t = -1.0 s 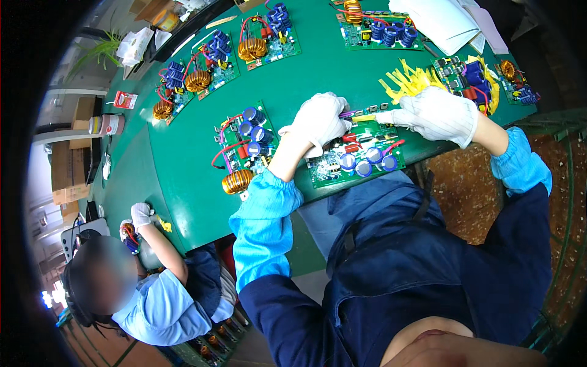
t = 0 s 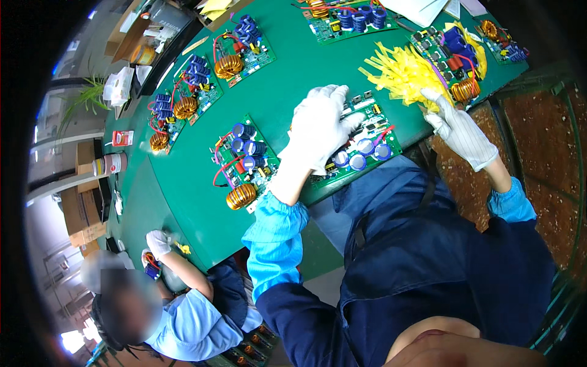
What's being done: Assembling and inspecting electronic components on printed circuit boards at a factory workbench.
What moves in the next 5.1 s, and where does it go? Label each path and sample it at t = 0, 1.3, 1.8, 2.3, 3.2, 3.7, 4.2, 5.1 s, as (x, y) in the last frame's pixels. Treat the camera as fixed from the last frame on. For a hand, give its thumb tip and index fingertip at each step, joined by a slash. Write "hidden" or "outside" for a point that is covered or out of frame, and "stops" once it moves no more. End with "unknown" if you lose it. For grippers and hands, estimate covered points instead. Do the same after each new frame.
green circuit board with blue capacitors: (350, 139) (352, 145) (352, 143) (348, 144) (312, 132) (316, 133) hidden hidden
yellow tape strip: hidden hidden (372, 131) (425, 105) hidden hidden hidden hidden
yellow tape strip: hidden hidden hidden hidden (353, 117) (355, 112) (338, 64) (350, 90)
left hand: (360, 117)/(343, 92) (376, 125)/(354, 92) (352, 110)/(359, 90) (338, 134)/(329, 126) (298, 157)/(305, 145) (292, 162)/(305, 145) unknown
right hand: (428, 118)/(427, 94) (404, 136)/(387, 124) (405, 130)/(385, 122) (434, 121)/(429, 98) (373, 143)/(360, 125) (365, 144)/(350, 132) (366, 97)/(355, 80) (351, 110)/(339, 95)

